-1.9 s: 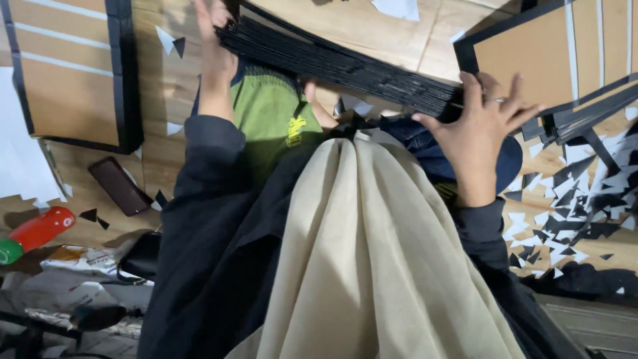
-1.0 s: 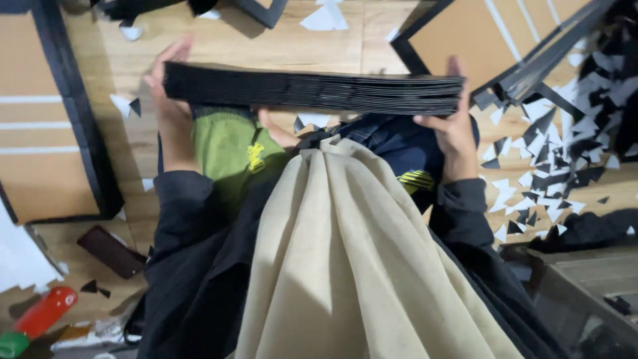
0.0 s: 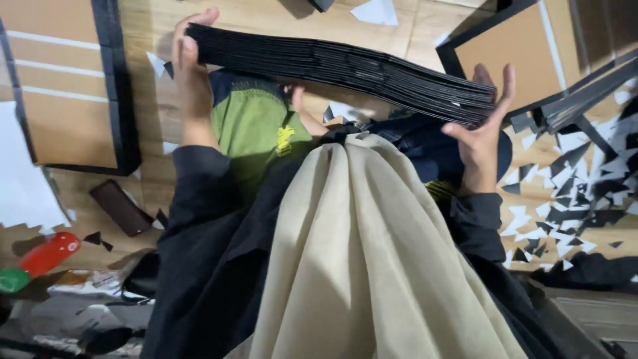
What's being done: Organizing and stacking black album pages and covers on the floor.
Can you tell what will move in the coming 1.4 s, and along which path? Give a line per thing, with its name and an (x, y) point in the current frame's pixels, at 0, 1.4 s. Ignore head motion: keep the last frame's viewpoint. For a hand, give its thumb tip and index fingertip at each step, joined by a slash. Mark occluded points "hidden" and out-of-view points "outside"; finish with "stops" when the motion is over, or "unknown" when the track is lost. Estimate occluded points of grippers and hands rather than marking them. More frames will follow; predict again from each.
thick stack of black-edged album covers: (344, 68) (338, 41)
left hand: (186, 38)/(205, 16) (176, 30)/(180, 11)
right hand: (445, 123)/(508, 69) (480, 66)/(482, 42)

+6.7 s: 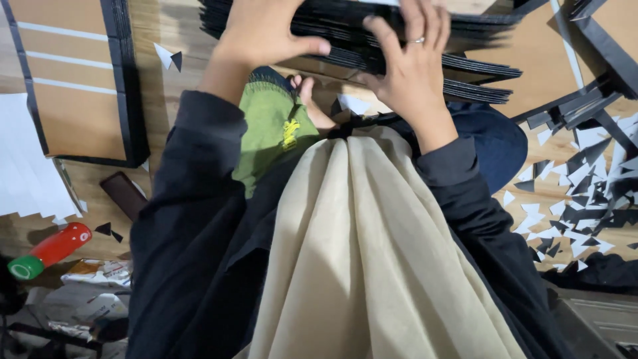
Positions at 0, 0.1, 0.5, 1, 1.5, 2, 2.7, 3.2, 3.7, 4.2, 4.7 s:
thick stack of black-edged album covers: (354, 48) (348, 45) (349, 49) (333, 57) (331, 46) (346, 35) (341, 41) (346, 42) (350, 31) stops
right hand: (357, 67)/(372, 21) (374, 81)/(395, 15) (455, 101)/(497, 59) (426, 98)/(486, 39) (430, 85)/(476, 39) (442, 84)/(485, 42) (442, 83)/(480, 50) (470, 95)/(496, 81) (473, 95)/(502, 77) (491, 100)/(492, 90) (481, 95)/(506, 70)

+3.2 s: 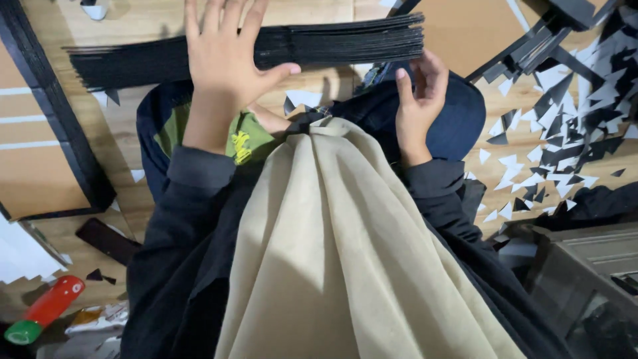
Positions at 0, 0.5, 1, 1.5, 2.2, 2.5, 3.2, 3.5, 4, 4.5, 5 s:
right hand: (403, 72)/(424, 53) (404, 73)/(427, 49) (419, 76)/(421, 64) (410, 73)/(428, 41) (413, 76)/(436, 40) (419, 72)/(426, 38) (428, 70)/(420, 52) (419, 62)/(416, 61) (412, 64)/(414, 68) stops

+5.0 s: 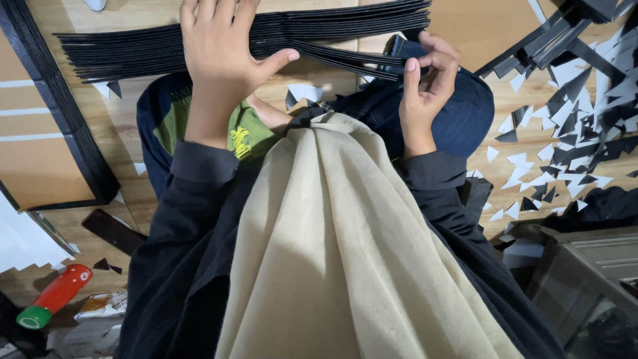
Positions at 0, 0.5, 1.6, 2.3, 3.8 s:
right hand: (417, 61)/(420, 63) (416, 57)/(420, 60) (409, 56)/(434, 27) (409, 56)/(432, 26) (405, 56)/(429, 24)

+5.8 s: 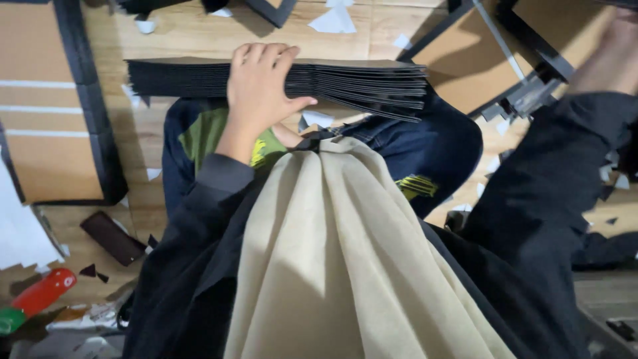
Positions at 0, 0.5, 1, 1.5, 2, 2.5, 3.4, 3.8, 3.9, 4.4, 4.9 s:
thick stack of black-edged album covers: (289, 79) (289, 76) (284, 75) (284, 75) (284, 72) (281, 64) (295, 54) (293, 29) (291, 15) (82, 64) (2, 139)
single black-edged album cover: hidden hidden (447, 68) (300, 51) (282, 48) hidden hidden hidden hidden hidden hidden
left hand: (318, 101)/(295, 48) (323, 97)/(305, 25) (328, 86)/(260, 44) (317, 91)/(298, 30) (317, 90)/(299, 35) (302, 91)/(301, 28) (203, 82)/(181, 68) (206, 68)/(192, 66) (197, 68)/(183, 66) (21, 186)/outside outside

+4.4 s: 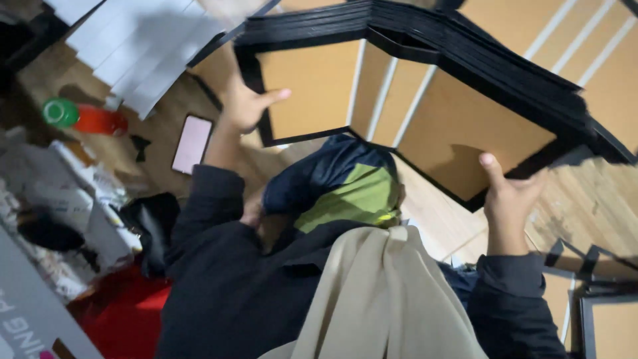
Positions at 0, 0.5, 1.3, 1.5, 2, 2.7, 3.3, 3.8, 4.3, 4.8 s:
thick stack of black-edged album covers: (394, 85) (285, 50) (278, 44) (271, 33) (282, 31) stops
small stack of black-edged album covers: (612, 327) (612, 327) (612, 327) (612, 327) (612, 327) (612, 327) (612, 327) (612, 327) (625, 308) outside
left hand: (289, 92)/(271, 61) (182, 62)/(147, 37) (235, 58)/(234, 41) (246, 65)/(218, 55) (349, 131)/(346, 106) (351, 130)/(348, 123) (366, 141)/(368, 131) (617, 232)/(633, 218) unknown
right hand: (486, 155)/(522, 140) (397, 14)/(419, 10) (376, 121)/(375, 88) (473, 189)/(483, 169) outside (581, 343)/(574, 355) (571, 339)/(564, 335) (615, 349)/(588, 341) (620, 346)/(590, 338) (623, 349)/(594, 337)

